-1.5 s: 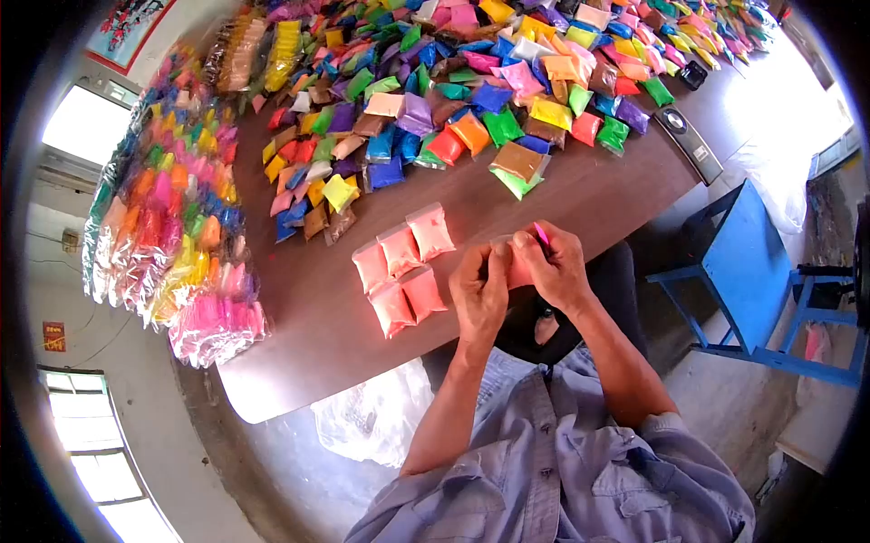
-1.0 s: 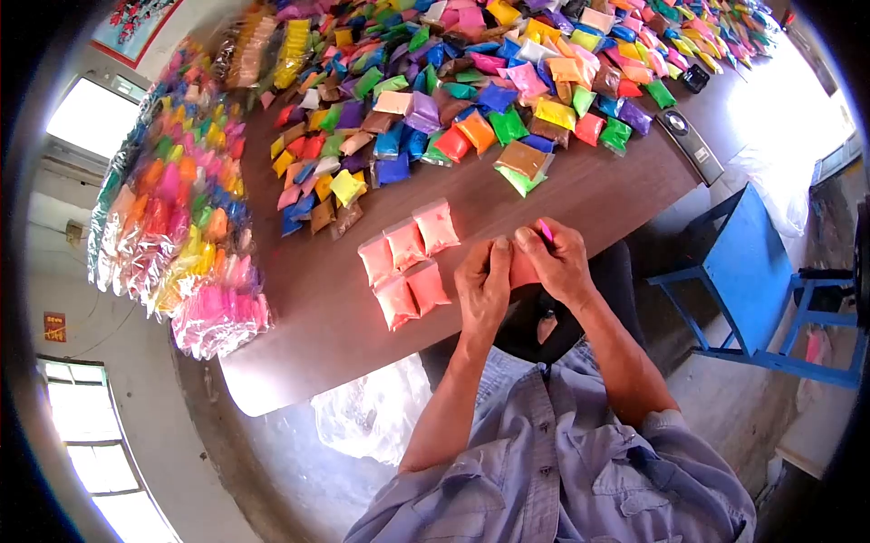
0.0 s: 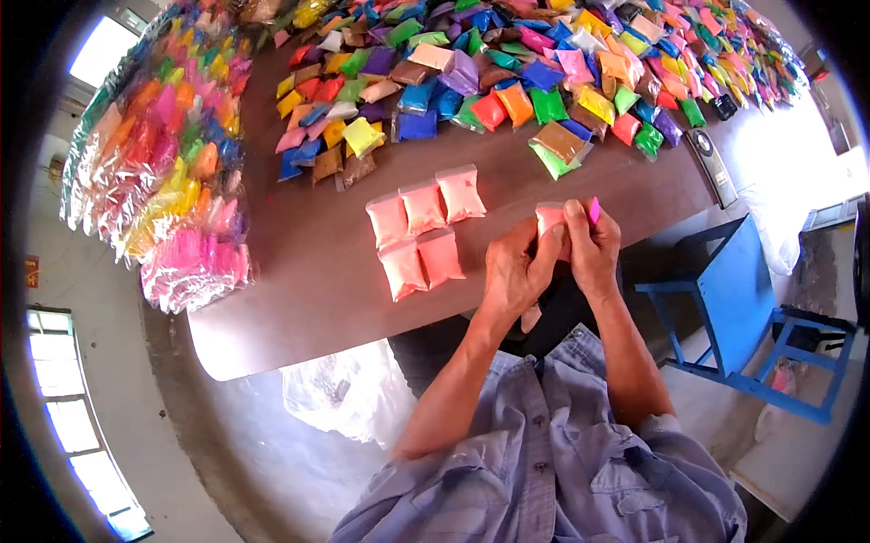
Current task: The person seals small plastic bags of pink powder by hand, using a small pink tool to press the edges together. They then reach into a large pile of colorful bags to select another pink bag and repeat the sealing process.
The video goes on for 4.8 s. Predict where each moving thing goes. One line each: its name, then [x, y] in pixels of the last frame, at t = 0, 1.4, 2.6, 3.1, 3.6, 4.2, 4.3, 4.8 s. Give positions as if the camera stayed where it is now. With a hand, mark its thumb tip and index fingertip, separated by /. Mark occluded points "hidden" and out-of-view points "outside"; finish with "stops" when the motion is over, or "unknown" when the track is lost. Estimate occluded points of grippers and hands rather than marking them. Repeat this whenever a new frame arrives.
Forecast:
small pink plastic tool: [594, 213] [592, 215] [591, 217] [579, 213] [625, 234] [535, 244] [535, 239] [537, 232]
left hand: [558, 230]/[547, 237] [560, 228]/[544, 245] [546, 224]/[543, 237] [537, 235]/[526, 225] [560, 264]/[552, 250] [529, 259]/[526, 253] [528, 254]/[525, 248] [529, 243]/[526, 242]
right hand: [570, 204]/[562, 219] [567, 207]/[561, 217] [566, 212]/[559, 226] [557, 211]/[561, 213] [630, 208]/[597, 210] [576, 260]/[576, 235] [571, 263]/[564, 239] [580, 260]/[576, 242]

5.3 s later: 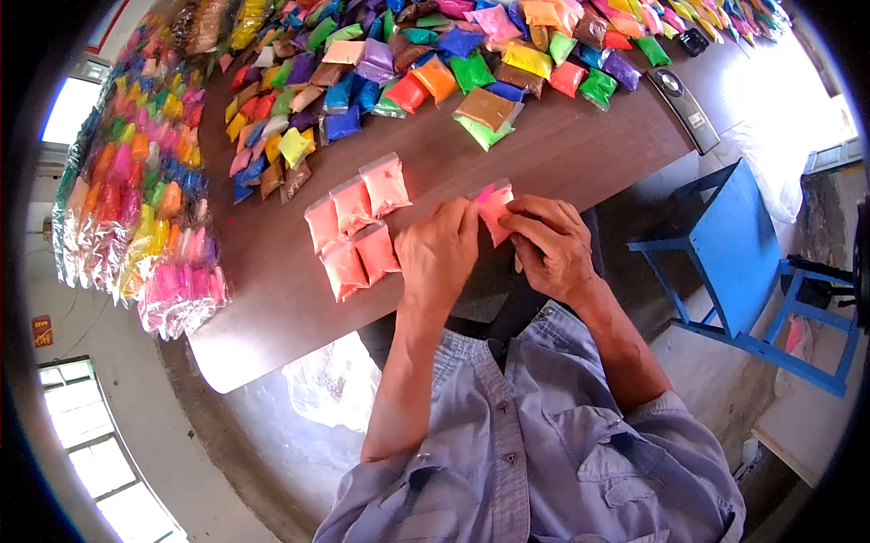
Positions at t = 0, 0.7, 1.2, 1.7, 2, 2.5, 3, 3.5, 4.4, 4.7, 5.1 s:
small pink plastic tool: [477, 202] [491, 187] [487, 198] [486, 215] [467, 205] [487, 217] [497, 195] [475, 215] [477, 231] [459, 222] [457, 223]
left hand: [472, 209]/[464, 211] [484, 194]/[473, 200] [479, 205]/[468, 208] [478, 219]/[466, 225] [462, 214]/[452, 225] [478, 223]/[470, 228] [484, 205]/[477, 206] [469, 227]/[459, 232] [474, 244]/[466, 248] [459, 237]/[451, 244] [456, 241]/[449, 246]
right hand: [521, 240]/[509, 220] [520, 238]/[509, 220] [521, 238]/[508, 220] [520, 237]/[507, 221] [521, 238]/[508, 223] [521, 237]/[508, 222] [518, 235]/[508, 222] [518, 237]/[505, 223] [503, 219]/[499, 203] [499, 214]/[499, 197] [501, 211]/[498, 197]

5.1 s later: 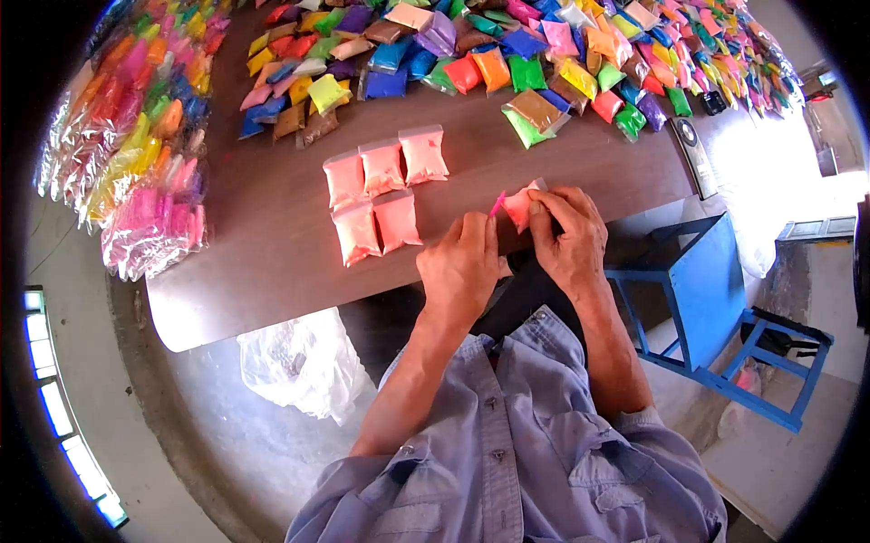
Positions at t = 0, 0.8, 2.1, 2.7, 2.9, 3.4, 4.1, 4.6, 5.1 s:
small bag of pink powder: [525, 205] [524, 212] [436, 210] stops
small pink plastic tool: [495, 208] [295, 232] [257, 222] [259, 222] [261, 219] [269, 213] stops
left hand: [489, 225]/[482, 228] [293, 243]/[296, 251] [254, 232]/[259, 240] [257, 233]/[256, 238] [257, 228]/[256, 234] [265, 227]/[264, 225] [272, 213]/[271, 218] [273, 216]/[272, 225] [271, 213]/[270, 217]
right hand: [538, 206]/[538, 193] [520, 238]/[530, 205] [441, 234]/[428, 203] [445, 239]/[439, 196] [465, 224]/[463, 196] [473, 131]/[471, 108] outside outside outside

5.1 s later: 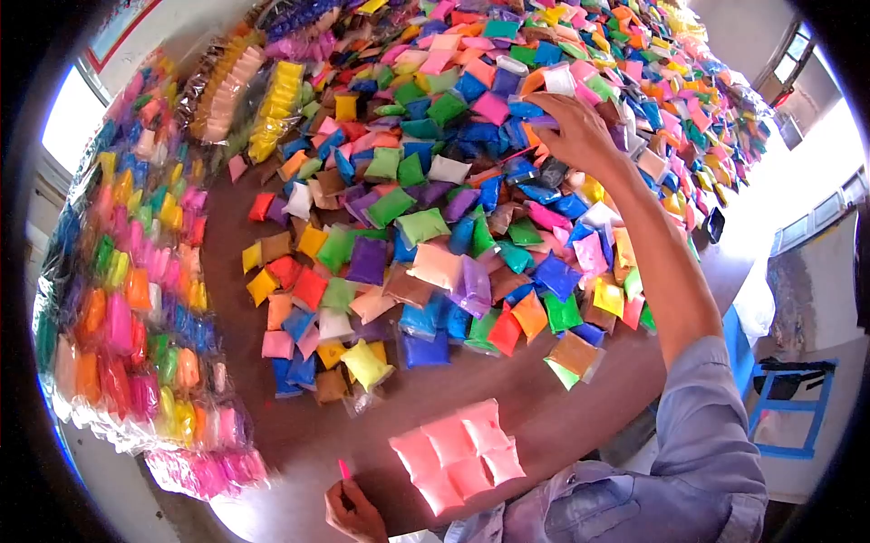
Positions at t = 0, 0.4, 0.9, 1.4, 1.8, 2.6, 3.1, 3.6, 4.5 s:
small bag of pink powder: hidden hidden hidden hidden hidden hidden hidden [462, 110] [562, 313]
right hand: [537, 128]/[529, 97] [562, 128]/[569, 105] [580, 135]/[583, 141] [576, 133]/[587, 121] [550, 143]/[557, 126] [534, 152]/[541, 133] [486, 93]/[485, 76] [465, 124]/[469, 108] [579, 305]/[570, 267]

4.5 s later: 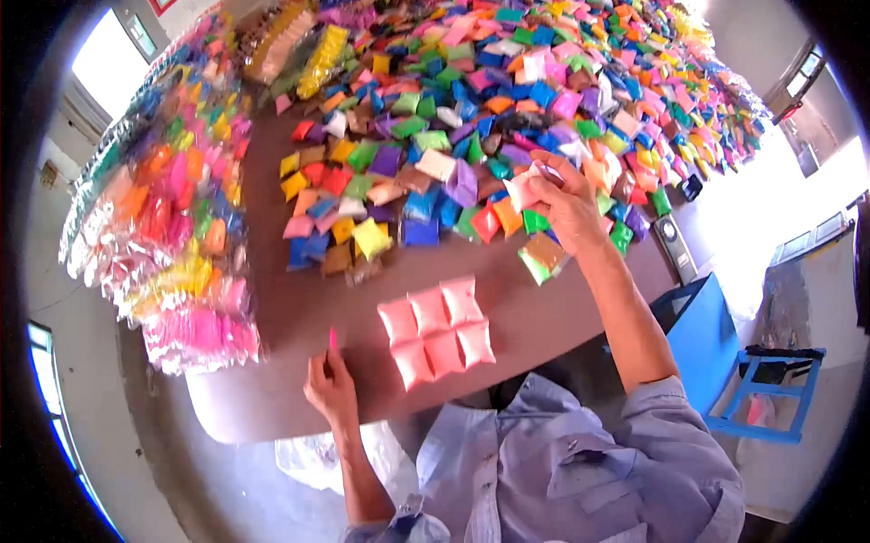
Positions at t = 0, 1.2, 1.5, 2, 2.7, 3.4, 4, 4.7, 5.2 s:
small bag of pink powder: [525, 187] [523, 330] [531, 338] [570, 336] [568, 323] [572, 310] [570, 309] [570, 317] [569, 326]
left hand: [329, 351]/[328, 353] [343, 355]/[334, 357] [489, 393]/[482, 384] [575, 339]/[561, 343] [564, 309]/[558, 310] [572, 313]/[564, 317] [574, 315]/[562, 321] [572, 314]/[564, 318] [564, 313]/[560, 316]
right hand: [535, 177]/[532, 157] [526, 326]/[520, 306] [534, 334]/[525, 322] [575, 323]/[566, 317] [574, 299]/[569, 304] [586, 293]/[576, 302] [584, 293]/[574, 300] [580, 297]/[572, 308] [577, 303]/[572, 313]

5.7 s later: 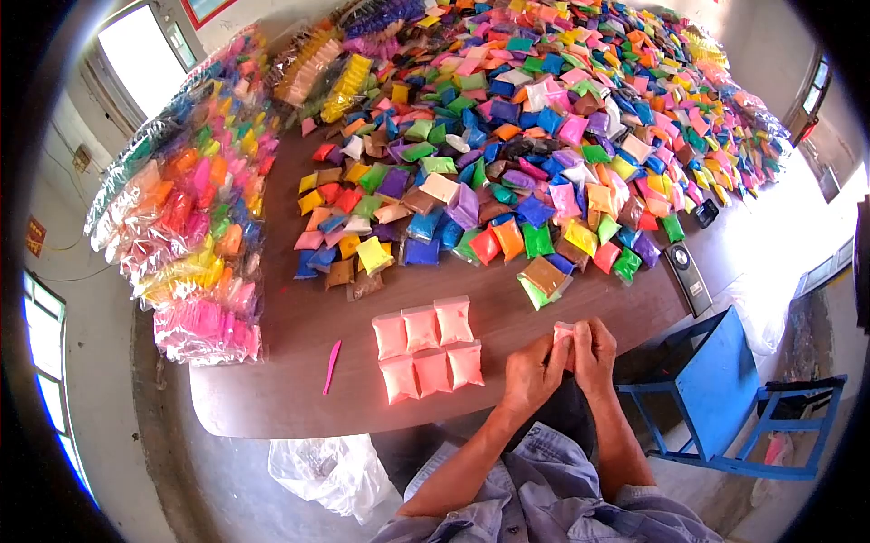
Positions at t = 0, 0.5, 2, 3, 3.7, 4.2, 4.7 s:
small bag of pink powder: [565, 343] [571, 337] [560, 347] [567, 343] [556, 402] [541, 434] [534, 468]
left hand: [566, 341]/[559, 345] [575, 344]/[564, 346] [556, 333]/[554, 337] [556, 337]/[550, 349] [560, 409]/[552, 401] [533, 447]/[527, 433] [520, 477]/[518, 463]
right hand: [580, 323]/[576, 335] [589, 318]/[580, 333] [576, 330]/[574, 335] [581, 326]/[575, 332] [561, 413]/[569, 394] [553, 441]/[540, 428] [541, 481]/[526, 467]

